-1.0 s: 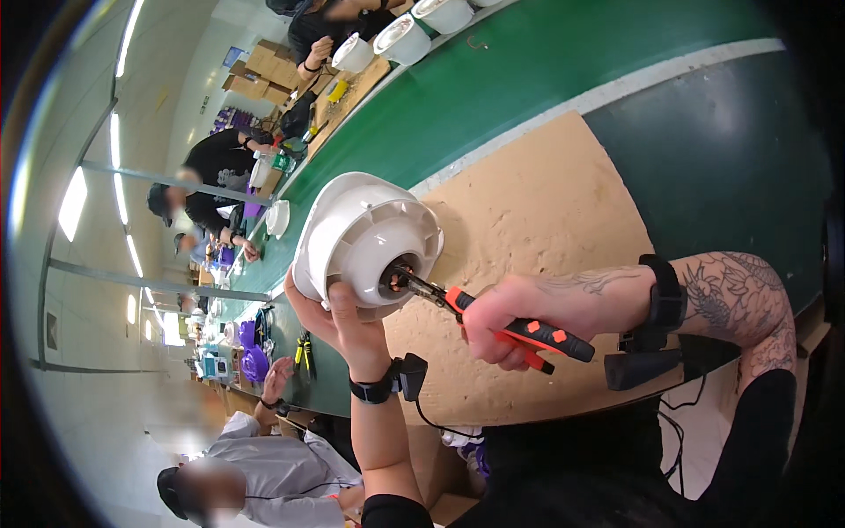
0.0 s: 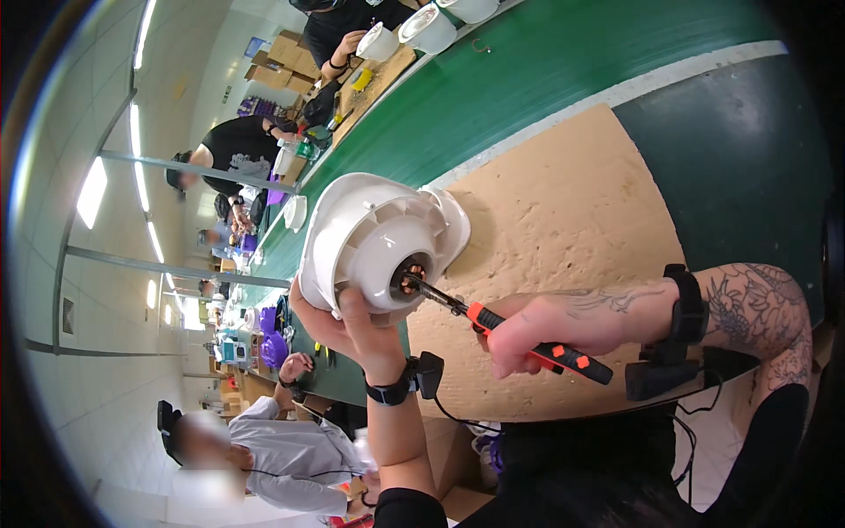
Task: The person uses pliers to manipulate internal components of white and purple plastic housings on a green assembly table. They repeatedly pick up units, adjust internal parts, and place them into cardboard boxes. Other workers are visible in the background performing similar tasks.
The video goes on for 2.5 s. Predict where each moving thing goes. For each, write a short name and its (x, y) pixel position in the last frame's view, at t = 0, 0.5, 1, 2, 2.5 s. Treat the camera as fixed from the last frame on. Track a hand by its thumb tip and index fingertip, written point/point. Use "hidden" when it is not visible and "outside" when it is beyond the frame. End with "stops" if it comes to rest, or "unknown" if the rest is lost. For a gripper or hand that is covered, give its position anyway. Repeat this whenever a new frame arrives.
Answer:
white plastic housing: (374, 248) (356, 260) (389, 255) (414, 249) (419, 249)
red and black pliers: (494, 323) (488, 317) (491, 255) (503, 253) (506, 253)
left hand: (337, 287)/(308, 261) (311, 294)/(298, 267) (355, 269)/(339, 250) (383, 252)/(368, 238) (396, 251)/(369, 240)
right hand: (481, 358)/(507, 375) (507, 367)/(504, 295) (533, 268)/(510, 217) (528, 263)/(516, 212) (532, 296)/(532, 241)

